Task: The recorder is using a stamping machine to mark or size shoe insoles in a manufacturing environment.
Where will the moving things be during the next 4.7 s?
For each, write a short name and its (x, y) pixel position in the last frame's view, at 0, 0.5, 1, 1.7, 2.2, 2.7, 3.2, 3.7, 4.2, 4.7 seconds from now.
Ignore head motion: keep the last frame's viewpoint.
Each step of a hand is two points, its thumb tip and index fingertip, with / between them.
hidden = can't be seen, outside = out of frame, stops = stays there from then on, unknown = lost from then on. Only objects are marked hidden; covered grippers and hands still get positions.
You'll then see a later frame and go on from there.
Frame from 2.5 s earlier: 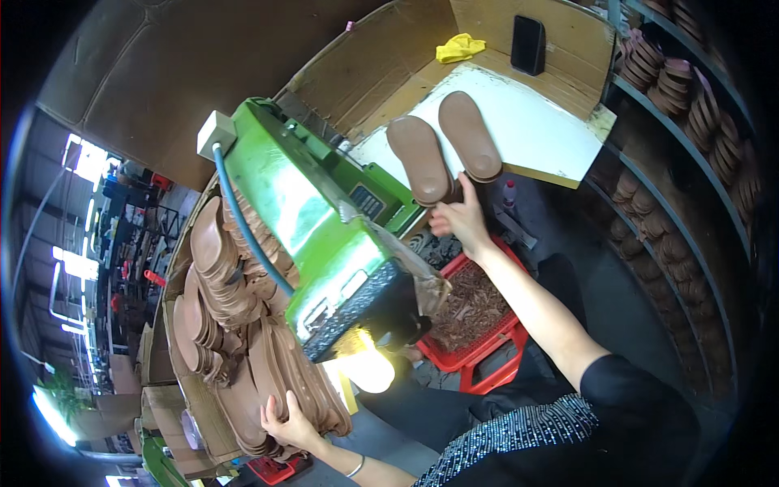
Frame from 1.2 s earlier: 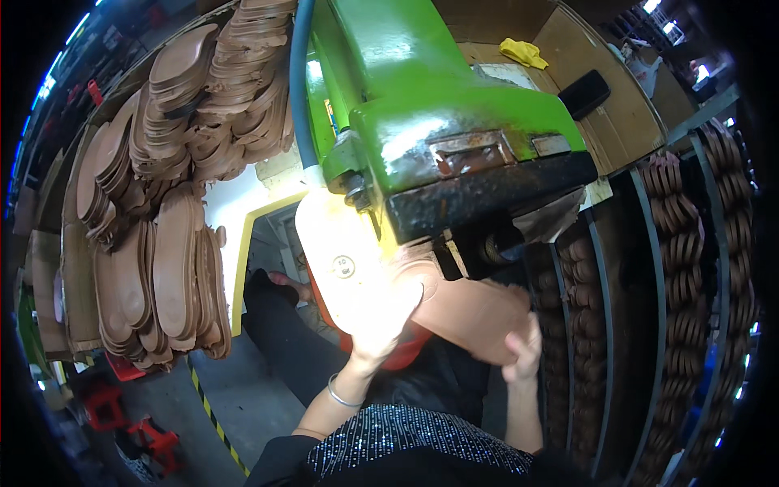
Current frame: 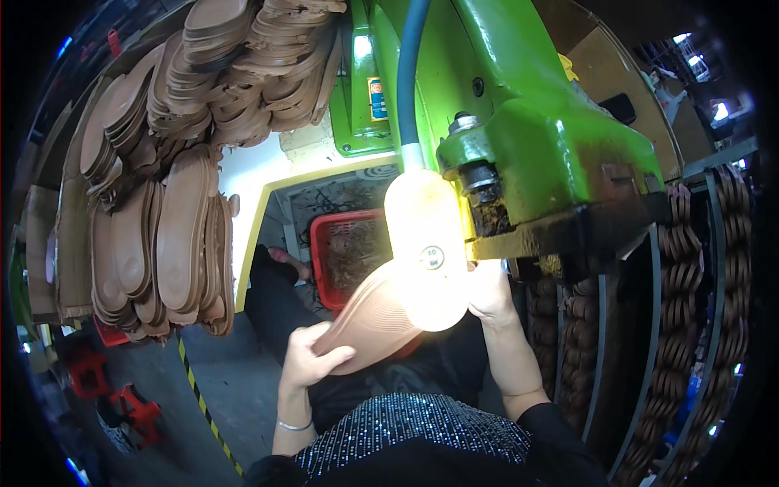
brown shoe insole: (377, 317) (443, 321) (488, 306) (470, 310) (385, 303) (481, 288) (473, 293) (497, 284) (472, 290) (486, 291)
left hand: (352, 350)/(348, 334) (420, 292)/(419, 278) (432, 294)/(425, 267) (426, 284)/(433, 278) (369, 294)/(362, 273) (400, 297)/(392, 279) (387, 286)/(382, 274) (416, 279)/(398, 276) (381, 274)/(364, 278) (428, 284)/(411, 258)
right hand: (447, 268)/(451, 231) (424, 378)/(423, 353) (557, 284)/(561, 268) (582, 245)/(583, 227) (528, 187)/(525, 167) (563, 216)/(559, 198) (549, 228)/(544, 207) (557, 255)/(571, 226) (550, 242)/(558, 220) (573, 262)/(573, 247)

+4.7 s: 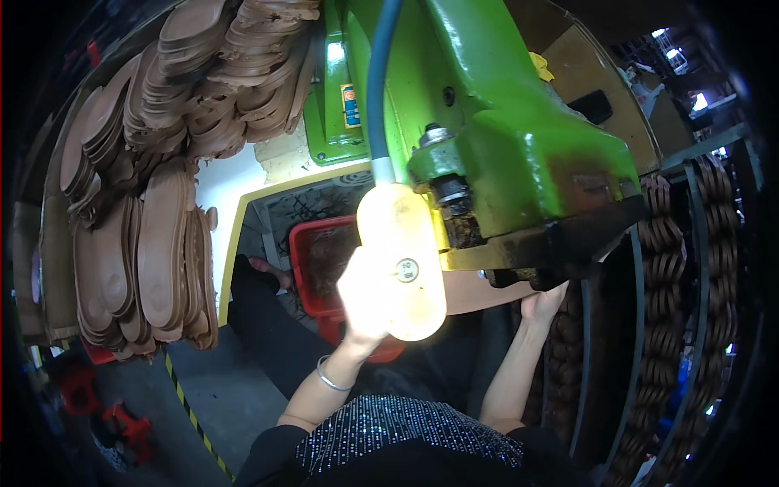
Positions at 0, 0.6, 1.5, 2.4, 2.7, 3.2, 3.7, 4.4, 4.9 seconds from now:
brown shoe insole: (469, 292) (452, 283) (355, 316) (361, 306) (362, 305) (353, 305) (363, 308) (361, 303) (386, 337)
left hand: (410, 288)/(392, 263) (408, 272)/(396, 250) (326, 319)/(298, 310) (375, 286)/(351, 277) (374, 276)/(352, 256) (364, 305)/(337, 289) (376, 287)/(356, 257) (381, 288)/(359, 263) (363, 315)/(355, 298)
right hand: (554, 259)/(554, 245) (537, 226)/(541, 206) (423, 281)/(438, 247) (465, 268)/(470, 248) (474, 262)/(470, 247) (426, 284)/(433, 251) (464, 267)/(461, 260) (459, 274)/(454, 265) (401, 284)/(416, 250)

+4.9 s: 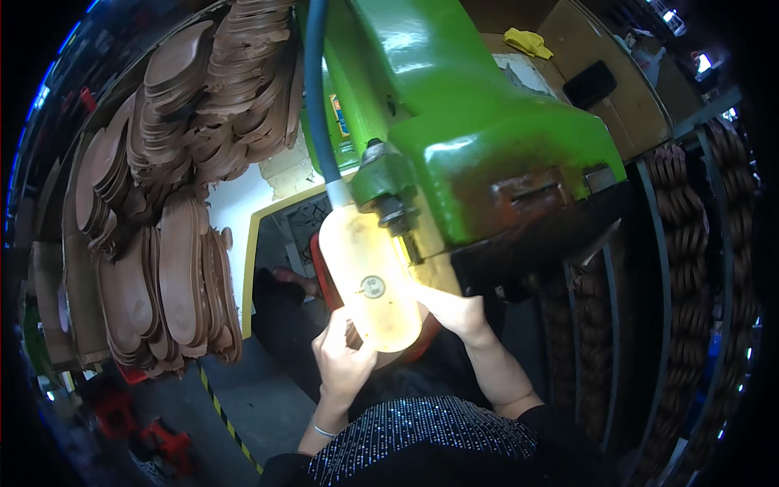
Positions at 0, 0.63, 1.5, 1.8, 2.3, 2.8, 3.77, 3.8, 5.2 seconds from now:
brown shoe insole: (396, 341) (418, 335) (457, 312) (459, 303) (520, 267) (467, 93) hidden hidden hidden
brown shoe insole: (180, 268) (180, 268) (180, 268) (180, 268) (180, 268) (180, 268) (383, 327) (388, 324) (440, 304)
left hand: (372, 321)/(362, 305) (404, 295)/(390, 276) (392, 303)/(378, 272) (391, 301)/(383, 284) (472, 312)/(464, 285) (277, 324)/(271, 321) (362, 350)/(319, 293) (369, 335)/(315, 268) (398, 312)/(397, 287)
right hand: (406, 287)/(417, 252) (425, 288)/(428, 275) (523, 303)/(527, 294) (530, 299)/(537, 288) (494, 295)/(500, 269) (479, 124)/(481, 123) (459, 300)/(452, 272) (465, 311)/(464, 278) (539, 205)/(535, 183)

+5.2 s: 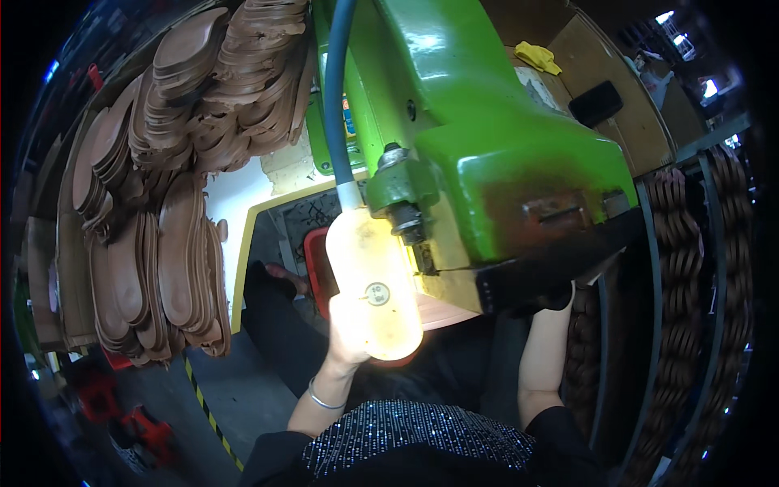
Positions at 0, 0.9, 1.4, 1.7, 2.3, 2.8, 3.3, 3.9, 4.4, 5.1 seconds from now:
brown shoe insole: (441, 312) (376, 350) (452, 341) (479, 322) (464, 332) (471, 328) (452, 313) (433, 312) (422, 303) (427, 321)
left hand: (393, 317)/(393, 291) (364, 363)/(365, 338) (410, 292)/(412, 289) (409, 301)/(398, 276) (410, 299)/(405, 280) (415, 295)/(411, 281) (391, 307)/(384, 283) (394, 299)/(389, 279) (353, 307)/(339, 298) (350, 299)/(346, 300)
right hand: (540, 220)/(537, 198) (415, 284)/(425, 254) (439, 386)/(438, 362) (517, 335)/(518, 317) (490, 372)/(490, 347) (504, 348)/(507, 332) (534, 267)/(536, 249) (543, 277)/(547, 250) (499, 284)/(509, 244) (505, 271)/(502, 243)

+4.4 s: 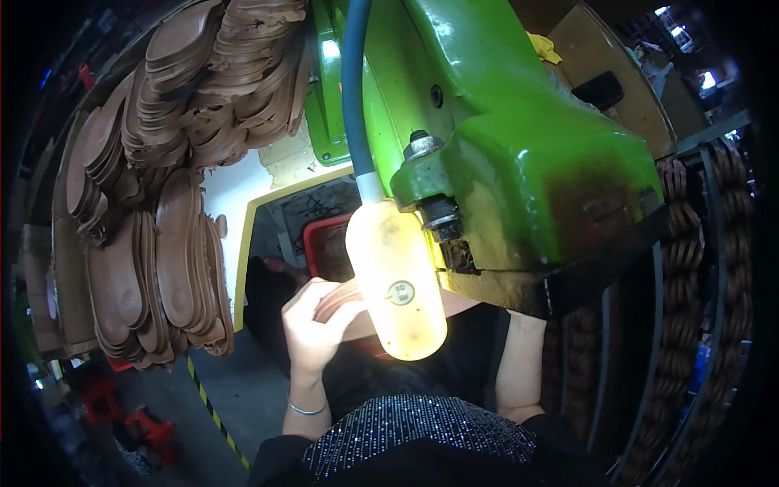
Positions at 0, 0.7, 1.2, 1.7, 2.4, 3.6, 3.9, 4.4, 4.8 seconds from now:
brown shoe insole: (444, 302) (443, 310) (418, 301) (439, 301) (441, 304) (402, 340) (438, 301) (466, 92) (460, 76)
brown shoe insole: (178, 248) (178, 248) (178, 248) (178, 248) (178, 248) (178, 248) (178, 248) (183, 238) (269, 315)
left hand: (358, 302)/(343, 293) (356, 293)/(351, 295) (372, 294)/(353, 292) (366, 288)/(362, 286) (369, 290)/(365, 291) (376, 359)/(367, 355) (331, 318)/(312, 306) (190, 281)/(171, 279) (256, 367)/(223, 349)
right hand: (505, 275)/(514, 235) (511, 261)/(507, 233) (508, 264)/(508, 246) (516, 258)/(507, 240) (520, 254)/(515, 226) (409, 284)/(413, 265) (474, 270)/(482, 257) (483, 127)/(474, 126) (405, 276)/(383, 269)

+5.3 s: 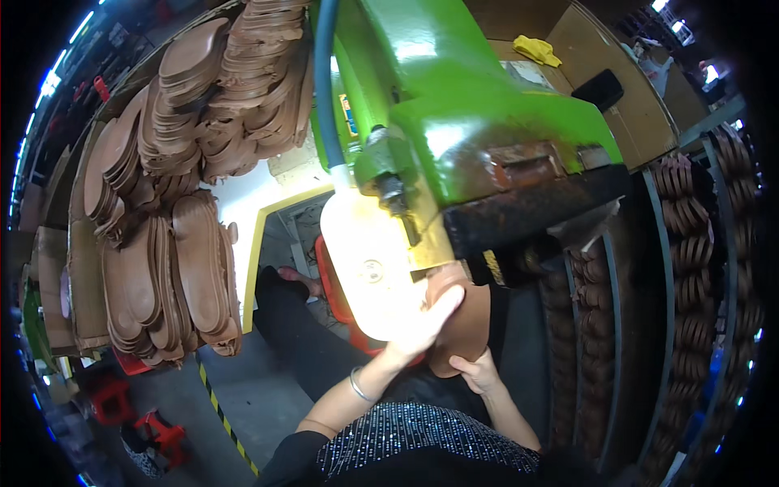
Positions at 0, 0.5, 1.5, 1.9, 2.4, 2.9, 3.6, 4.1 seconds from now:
brown shoe insole: (460, 319) (480, 319) (351, 323) (439, 292) (377, 338) (435, 316) (481, 304) (499, 291)
left hand: (463, 292)/(458, 282) (431, 294)/(417, 273) (313, 351)/(308, 337) (393, 300)/(384, 293) (358, 345)/(345, 341) (417, 287)/(416, 274) (426, 296)/(417, 270) (453, 275)/(448, 265)
right hand: (450, 361)/(454, 331) (521, 334)/(530, 305) (448, 284)/(446, 243) (509, 261)/(515, 250) (436, 279)/(439, 246) (427, 350)/(428, 318) (550, 294)/(555, 282) (576, 263)/(577, 254)

